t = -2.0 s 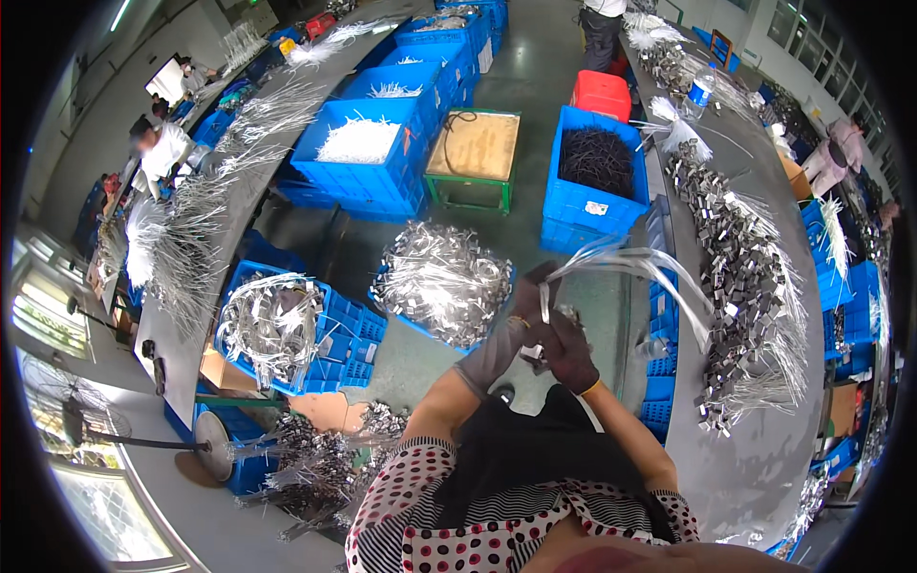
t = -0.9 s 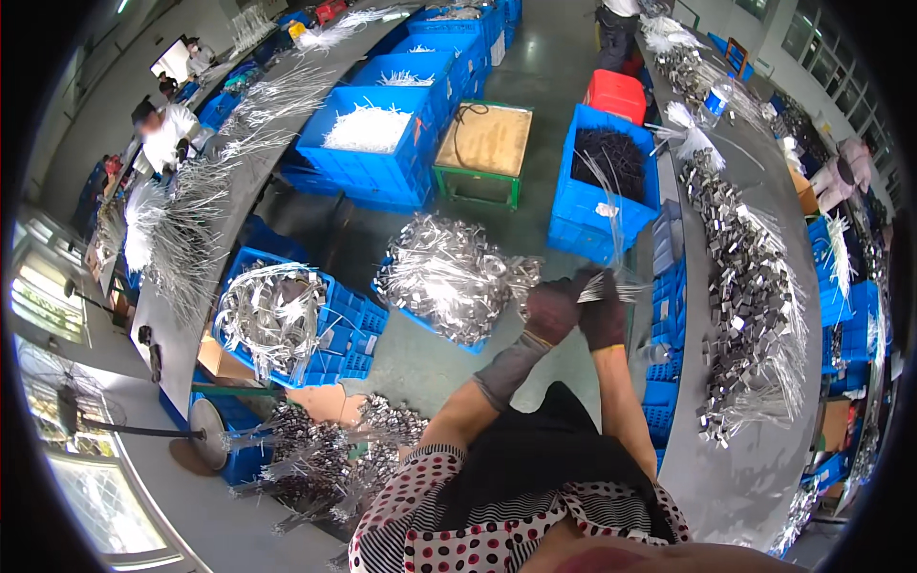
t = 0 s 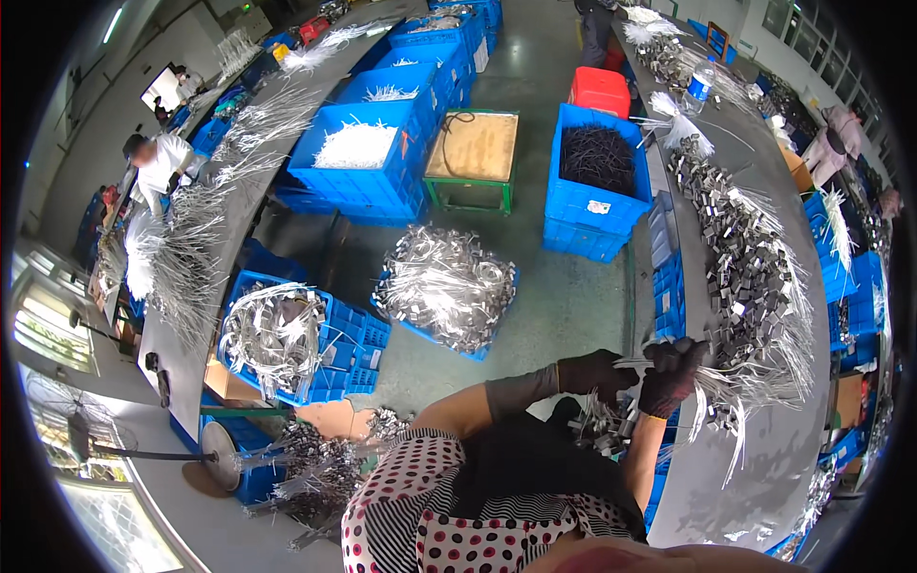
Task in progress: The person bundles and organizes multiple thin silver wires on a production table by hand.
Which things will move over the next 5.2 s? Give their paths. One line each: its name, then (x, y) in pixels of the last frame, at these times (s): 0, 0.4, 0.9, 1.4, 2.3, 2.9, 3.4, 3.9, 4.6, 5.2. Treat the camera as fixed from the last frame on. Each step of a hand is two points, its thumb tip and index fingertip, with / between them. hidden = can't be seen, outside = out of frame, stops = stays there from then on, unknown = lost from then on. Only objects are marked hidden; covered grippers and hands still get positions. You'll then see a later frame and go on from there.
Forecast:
bundle of silver wires with metal end tabs: (638, 365) (627, 322) (637, 301) (639, 323) (670, 438) (727, 468) (714, 486) (715, 492) (743, 460) (743, 460)
left hand: (619, 396)/(628, 391) (618, 326)/(623, 321) (617, 315)/(610, 309) (570, 367)/(584, 355) (617, 416)/(610, 409) (682, 441)/(685, 443) (677, 468)/(677, 464) (730, 478)/(725, 474) (551, 340)/(551, 333) (488, 281)/(464, 276)
right hand: (704, 347)/(680, 349) (684, 303)/(669, 309) (695, 249)/(681, 250) (689, 294)/(684, 279) (730, 418)/(720, 421) (771, 497)/(765, 488) (764, 481)/(758, 477) (737, 471)/(742, 468) (696, 409)/(695, 400) (584, 436)/(580, 439)

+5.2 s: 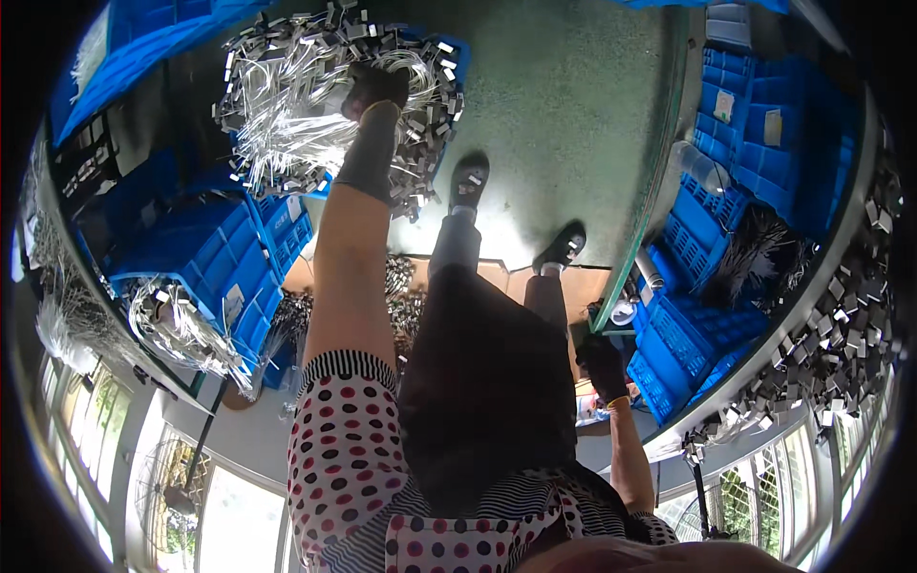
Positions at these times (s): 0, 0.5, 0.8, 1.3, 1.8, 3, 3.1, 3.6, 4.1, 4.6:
bundle of silver wires with metal end tabs: hidden (394, 71) (401, 76) (367, 108) (423, 133) (656, 455) (649, 459) outside (581, 491) (685, 420)
left hand: (408, 72)/(358, 73) (395, 68)/(352, 62) (398, 85)/(382, 71) (335, 111)/(333, 97) (422, 174)/(433, 148) (625, 516)/(646, 517) (618, 512)/(641, 512) outside (464, 430)/(477, 392) (538, 306)/(575, 286)
right hand: (586, 350)/(581, 345) (584, 334)/(580, 328) (588, 332)/(581, 326) (591, 325)/(585, 323) (610, 315)/(606, 306) (633, 394)/(629, 374) (643, 408)/(640, 387) outside/(651, 566) (645, 530)/(658, 506) (567, 551)/(591, 521)

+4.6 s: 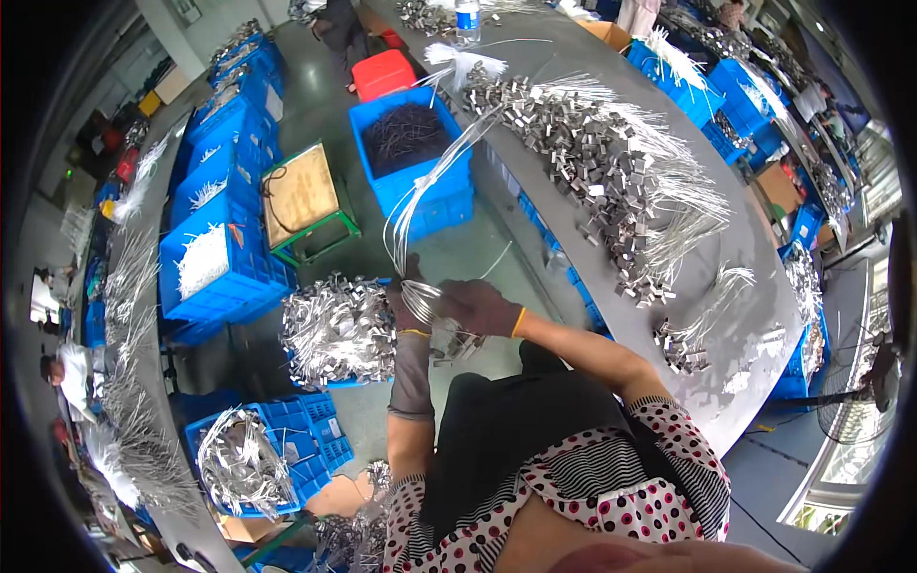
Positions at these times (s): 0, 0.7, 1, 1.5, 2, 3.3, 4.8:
bundle of silver wires with metal end tabs: (413, 279) (395, 309) (360, 294) (399, 293) (384, 297) (500, 325) (337, 371)
left hand: (367, 302)/(377, 295) (369, 306)/(366, 287) (371, 309)/(365, 302) (405, 307)/(396, 299) (384, 294)/(381, 288) (498, 365)/(506, 351) (399, 404)/(408, 399)
right hand: (409, 345)/(407, 326) (443, 338)/(448, 335) (414, 331)/(413, 300) (411, 352)/(417, 357) (412, 356)/(409, 352) (464, 286)/(461, 297) (303, 316)/(290, 320)

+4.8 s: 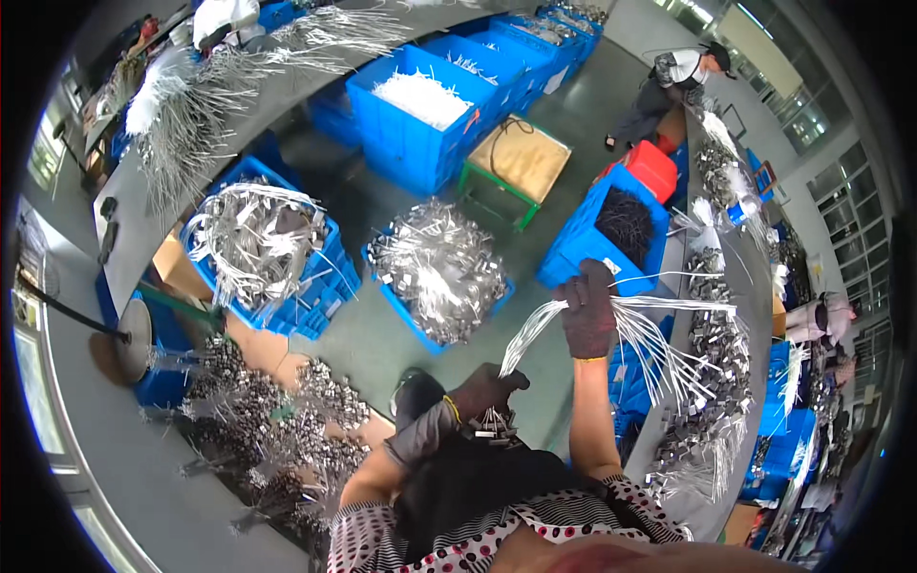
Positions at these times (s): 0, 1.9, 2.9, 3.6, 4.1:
bundle of silver wires with metal end tabs: (688, 487) (688, 487) (669, 542) (695, 565) outside
bundle of silver wires with metal end tabs: (542, 318) (549, 333) (653, 519) (652, 564) outside
left hand: (524, 382)/(523, 385) (447, 388)/(456, 385) (651, 530)/(644, 521) outside/(638, 564) outside
right hand: (601, 276)/(590, 264) (589, 320)/(591, 307) (646, 529)/(665, 524) (669, 562)/(671, 553) outside/(634, 572)

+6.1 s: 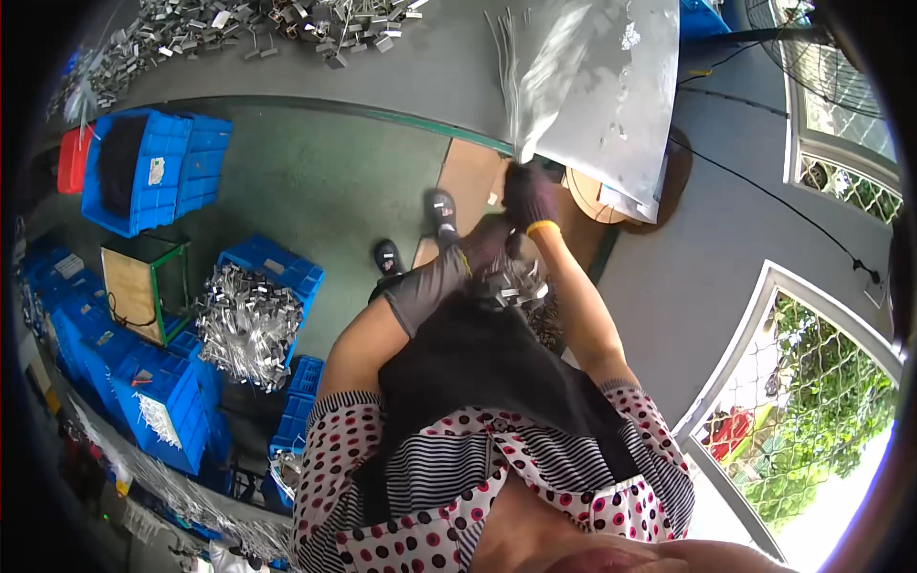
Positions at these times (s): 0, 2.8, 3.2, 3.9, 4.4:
bundle of silver wires with metal end tabs: (526, 158) (536, 133) (528, 181) (599, 197) (510, 154)
bundle of silver wires with metal end tabs: (526, 158) (536, 133) (528, 181) (599, 197) (510, 154)
left hand: (520, 236)/(524, 232) (526, 157)/(520, 155) (497, 256)/(506, 251) (588, 220)/(594, 219) (507, 191)/(515, 186)
right hand: (511, 168)/(515, 179) (574, 106)/(547, 100) (506, 185)/(513, 186) (619, 164)/(606, 148) (494, 164)/(494, 154)

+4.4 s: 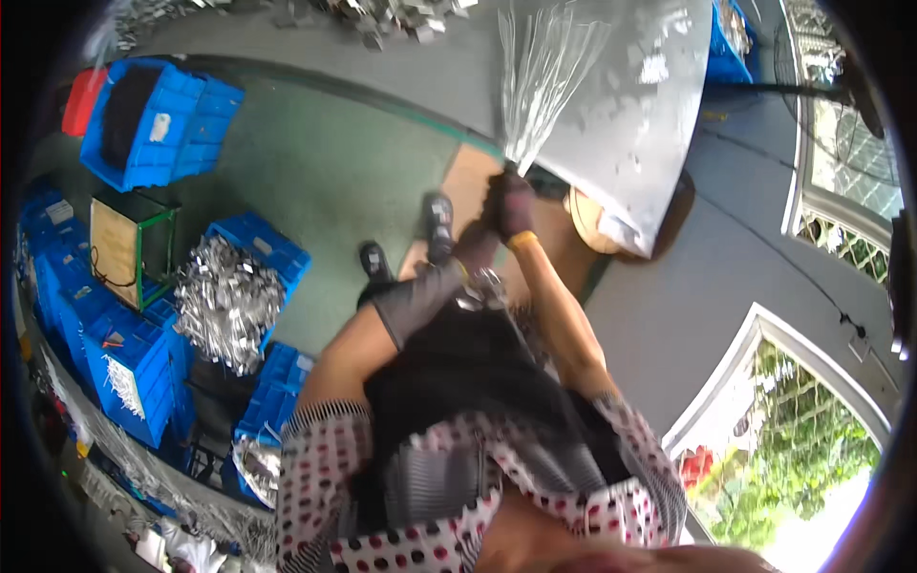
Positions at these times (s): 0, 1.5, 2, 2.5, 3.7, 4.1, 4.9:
bundle of silver wires with metal end tabs: (516, 165) (692, 185) (635, 133) (528, 155) (533, 135) (508, 151) (565, 179)
bundle of silver wires with metal end tabs: (516, 165) (692, 185) (635, 133) (528, 155) (533, 135) (508, 151) (565, 179)
left hand: (510, 202)/(518, 198) (698, 241)/(710, 214) (583, 201)/(586, 184) (497, 237)/(501, 227) (524, 205)/(522, 199) (479, 226)/(481, 218) (540, 202)/(547, 198)
right hand: (498, 173)/(499, 162) (777, 231)/(778, 252) (577, 101)/(580, 102) (505, 159)/(513, 163) (519, 134)/(517, 130) (485, 167)/(493, 152) (612, 127)/(574, 111)

